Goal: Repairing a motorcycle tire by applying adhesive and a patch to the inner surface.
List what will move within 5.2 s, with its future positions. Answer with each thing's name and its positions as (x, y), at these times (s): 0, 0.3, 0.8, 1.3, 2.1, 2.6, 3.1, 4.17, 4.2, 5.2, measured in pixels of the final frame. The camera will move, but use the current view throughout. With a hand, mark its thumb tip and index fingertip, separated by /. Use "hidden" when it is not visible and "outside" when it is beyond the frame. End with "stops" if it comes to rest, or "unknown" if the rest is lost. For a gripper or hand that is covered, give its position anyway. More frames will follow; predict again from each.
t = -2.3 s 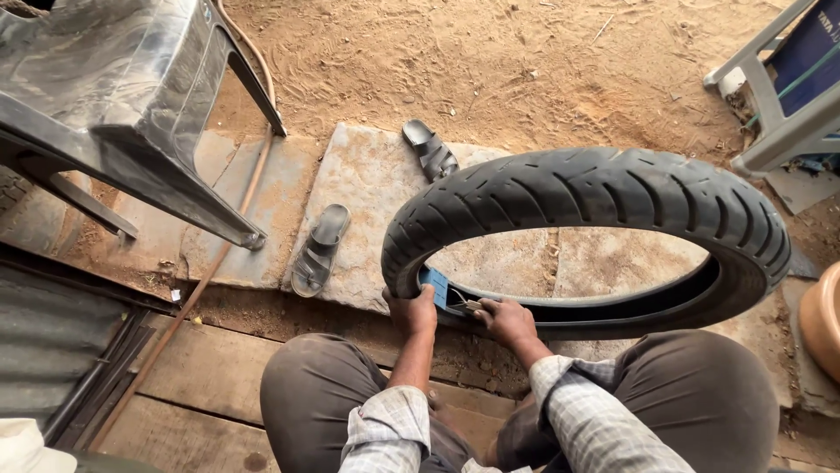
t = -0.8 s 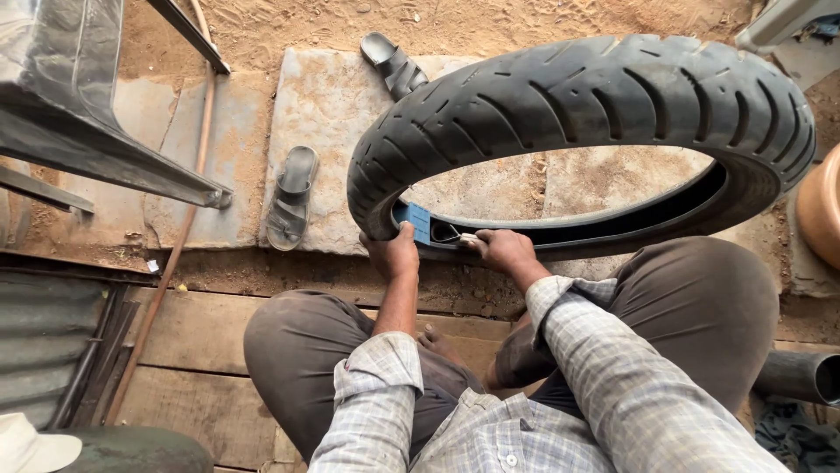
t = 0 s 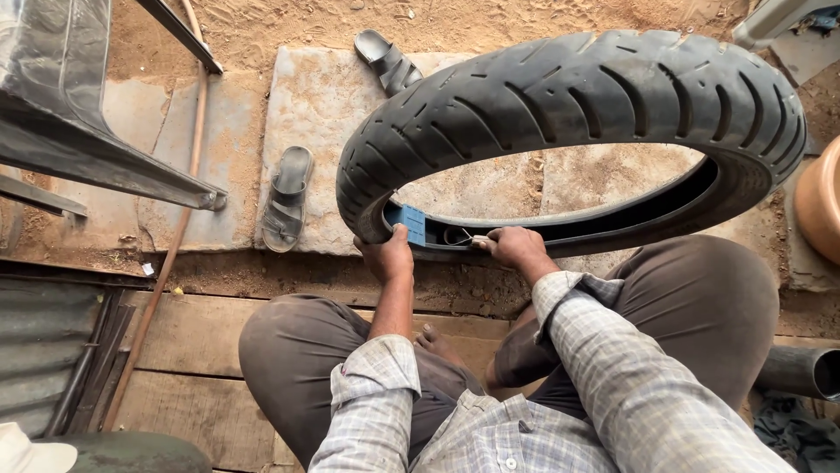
black motorcycle tire: (570, 122) (575, 126) (571, 125) (570, 121) (547, 69) (532, 51) (543, 60) (562, 91) (561, 92) (564, 125)

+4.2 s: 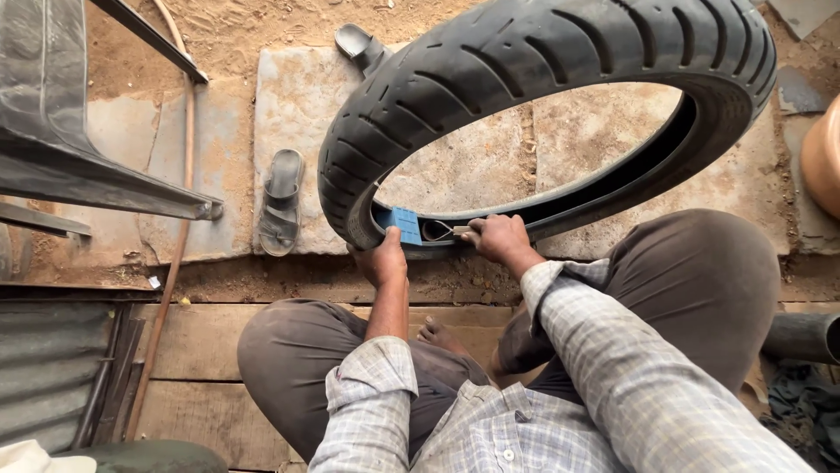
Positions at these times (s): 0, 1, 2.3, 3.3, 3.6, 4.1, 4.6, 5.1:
black motorcycle tire: (543, 74) (549, 108) (558, 102) (561, 98) (554, 105) stops
metal loop scraper tool: (454, 231) (460, 235) (451, 231) (456, 233) (473, 233) (472, 234) (460, 234) (459, 232)

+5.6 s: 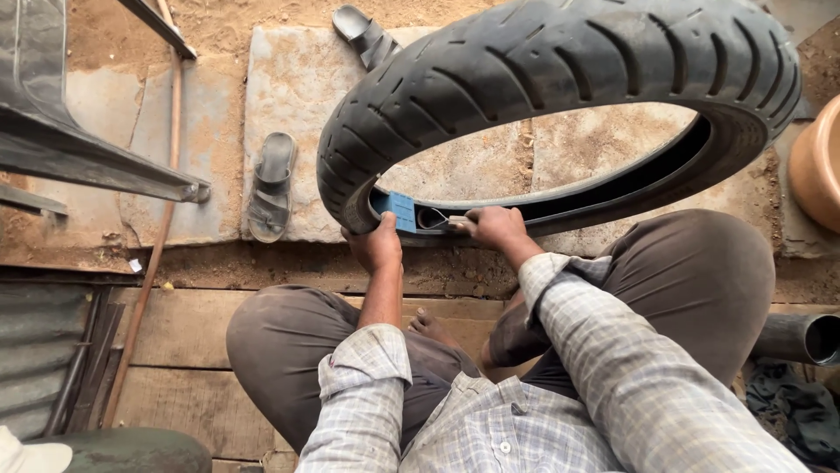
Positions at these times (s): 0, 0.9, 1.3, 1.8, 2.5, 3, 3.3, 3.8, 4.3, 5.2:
black motorcycle tire: (556, 89) (556, 75) (563, 69) (569, 71) (552, 64) (559, 59) (565, 59) (577, 67) (574, 57) (569, 57)
metal loop scraper tool: (449, 221) (448, 208) (454, 201) (457, 199) (472, 198) stops
blue plastic block: (400, 212) (402, 194) (407, 191) (411, 188) stops
left hand: (390, 216)/(348, 220) (394, 197)/(350, 200) (400, 193)/(357, 196) (401, 192)/(361, 191) stops
right hand: (463, 226)/(467, 220) (462, 211)/(467, 205) (470, 208)/(470, 197) (470, 205)/(472, 193) (483, 202)/(486, 191) (484, 201)/(490, 189) (480, 201)/(482, 190) (486, 205)/(486, 195) stops

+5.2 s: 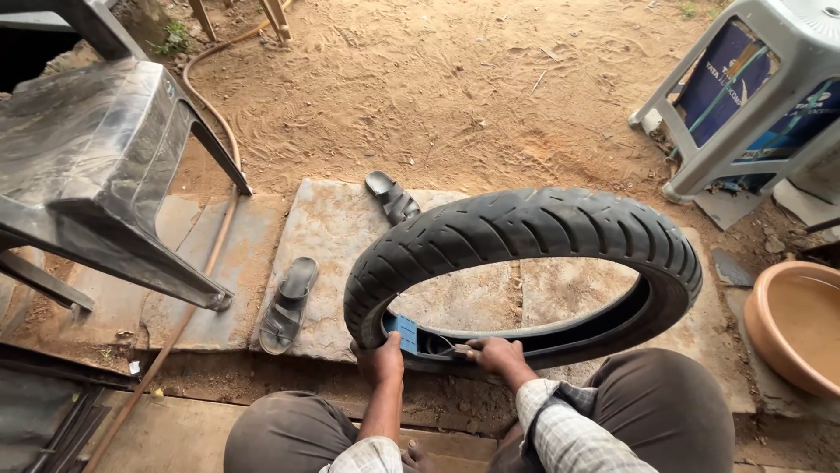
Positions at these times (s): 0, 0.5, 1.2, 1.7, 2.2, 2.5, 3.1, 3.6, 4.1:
black motorcycle tire: (522, 242) (522, 243) (518, 241) (514, 240) (514, 242) (520, 242) (517, 251) (499, 290) (487, 308)
metal loop scraper tool: (455, 348) (450, 352) (460, 350) (457, 350) (457, 349) (451, 351) (456, 355) (451, 360) (447, 365)
blue plastic block: (404, 332) (404, 334) (401, 334) (400, 335) (399, 334) (403, 333) (401, 338) (389, 348) (385, 359)
left hand: (396, 333)/(360, 336) (396, 335)/(360, 338) (394, 334)/(358, 339) (393, 337)/(358, 340) (391, 334)/(357, 339) (394, 335)/(359, 336) (393, 336)/(363, 343) (474, 367)/(472, 373) (402, 340)/(414, 347)
right hand: (466, 354)/(470, 347) (464, 358)/(468, 353) (470, 353)/(472, 345) (467, 354)/(470, 346) (469, 354)/(473, 347) (461, 356)/(463, 347) (466, 363)/(469, 354) (462, 366)/(469, 366) (457, 369)/(459, 361)

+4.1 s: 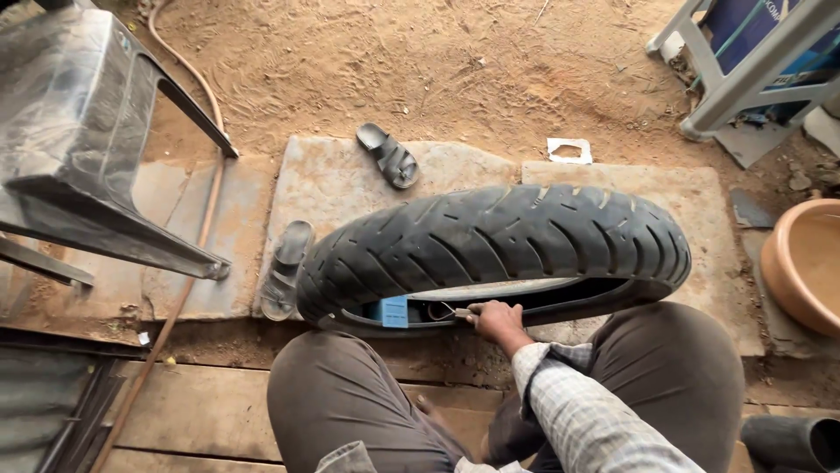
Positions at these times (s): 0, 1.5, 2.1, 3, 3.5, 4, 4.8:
black motorcycle tire: (493, 252) (498, 255) (518, 239) (520, 241) (527, 234) (518, 238) (503, 230)
metal loop scraper tool: (457, 313) (446, 313) (447, 312) (439, 322) stops
left hand: (287, 371)/(315, 372) (364, 304)/(329, 308) (391, 293)/(371, 299) (388, 308)/(393, 320) (388, 308)/(355, 320) (385, 310)/(355, 318) (381, 314)/(358, 322)
right hand: (467, 316)/(469, 307) (459, 320)/(462, 309) (460, 317)/(462, 308) (448, 324)/(451, 316) stops

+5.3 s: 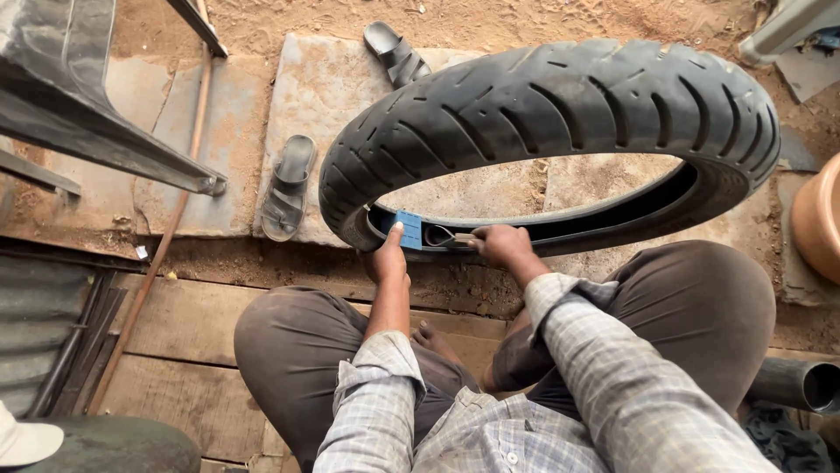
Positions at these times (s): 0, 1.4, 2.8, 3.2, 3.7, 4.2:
black motorcycle tire: (549, 133) (554, 137) (532, 129) (553, 125) (562, 132) (561, 130)
metal loop scraper tool: (455, 238) (461, 239) (477, 227) (480, 224) (489, 224) (480, 225)
blue plastic block: (408, 230) (408, 228) (410, 215) (419, 210) stops
left hand: (399, 224)/(370, 229) (400, 225)/(368, 234) (401, 208)/(397, 217) (410, 205)/(382, 213) stops
right hand: (468, 245)/(473, 237) (474, 246)/(479, 241) (485, 230)/(494, 222) (489, 229)/(495, 221) (495, 230)/(502, 222) (489, 230)/(496, 225)

